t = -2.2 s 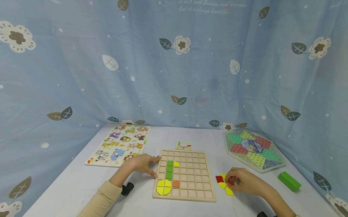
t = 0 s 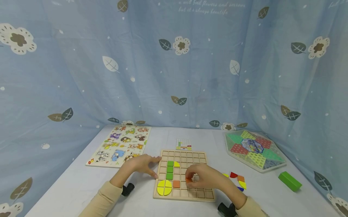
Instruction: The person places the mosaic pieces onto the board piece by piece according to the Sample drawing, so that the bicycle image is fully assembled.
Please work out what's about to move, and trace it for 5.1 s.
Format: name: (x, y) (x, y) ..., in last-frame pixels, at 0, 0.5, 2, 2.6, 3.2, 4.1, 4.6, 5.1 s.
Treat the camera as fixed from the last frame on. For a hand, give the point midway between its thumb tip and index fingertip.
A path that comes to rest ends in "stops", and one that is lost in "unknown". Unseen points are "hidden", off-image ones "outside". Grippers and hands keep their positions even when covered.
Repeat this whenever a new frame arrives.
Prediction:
right hand: (186, 185) (182, 186) (184, 187) (186, 186) (195, 185) (230, 174) (241, 179) (240, 180)

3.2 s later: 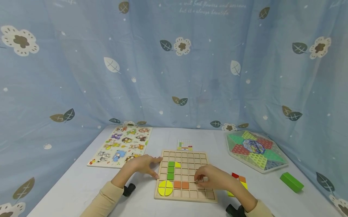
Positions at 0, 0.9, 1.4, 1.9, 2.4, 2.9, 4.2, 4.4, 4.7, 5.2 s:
orange square tile: (242, 179) (242, 179) (242, 179) (241, 178) (240, 174) (227, 168) (195, 186) stops
right hand: (196, 186) (231, 175) (242, 180) (241, 181) (239, 177) (226, 173) (192, 188) (192, 188) (191, 189) (198, 182)

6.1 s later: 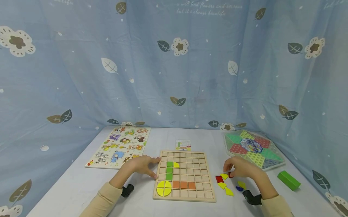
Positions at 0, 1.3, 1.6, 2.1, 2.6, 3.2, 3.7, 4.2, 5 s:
red quarter-circle tile: (231, 174) (229, 170) (227, 169) (218, 168) (207, 173) (199, 177) stops
right hand: (228, 177) (229, 175) (226, 173) (217, 172) (204, 176) (197, 179) (196, 180) (199, 180) (202, 177)

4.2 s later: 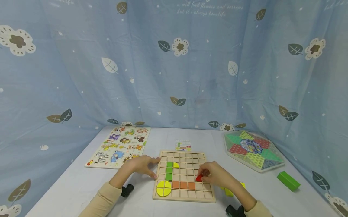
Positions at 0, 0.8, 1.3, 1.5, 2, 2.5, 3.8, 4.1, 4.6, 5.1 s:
red square tile: (219, 180) (219, 180) (219, 180) (219, 179) (218, 178) (216, 174) (206, 179) stops
right hand: (199, 180) (202, 178) (216, 180) (218, 182) (217, 182) (215, 178) (205, 180) (211, 177) (222, 180) (222, 178)

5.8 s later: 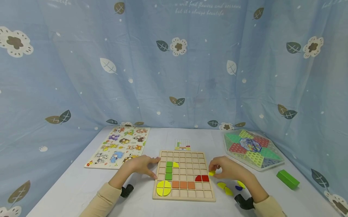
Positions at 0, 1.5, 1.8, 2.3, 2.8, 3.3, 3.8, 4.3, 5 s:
yellow quarter-circle tile: (212, 174) (199, 186) stops
yellow quarter-circle tile: (221, 185) (221, 185) (221, 185) (221, 185) (219, 183) (215, 179) (208, 182) (206, 185) (207, 186)
right hand: (211, 177) (198, 187) (205, 182) (217, 184) (219, 187) (214, 184) (206, 186) (203, 188) (209, 184)

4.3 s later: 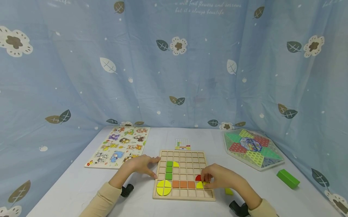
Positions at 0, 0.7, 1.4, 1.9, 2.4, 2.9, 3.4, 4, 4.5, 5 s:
yellow quarter-circle tile: (229, 191) (229, 191) (228, 191) (225, 191) (222, 189) (224, 191) (220, 189) (205, 190) (200, 192) (200, 192)
right hand: (203, 188) (209, 184) (226, 192) (224, 195) (221, 194) (222, 195) (220, 193) (204, 194) (200, 197) (201, 196)

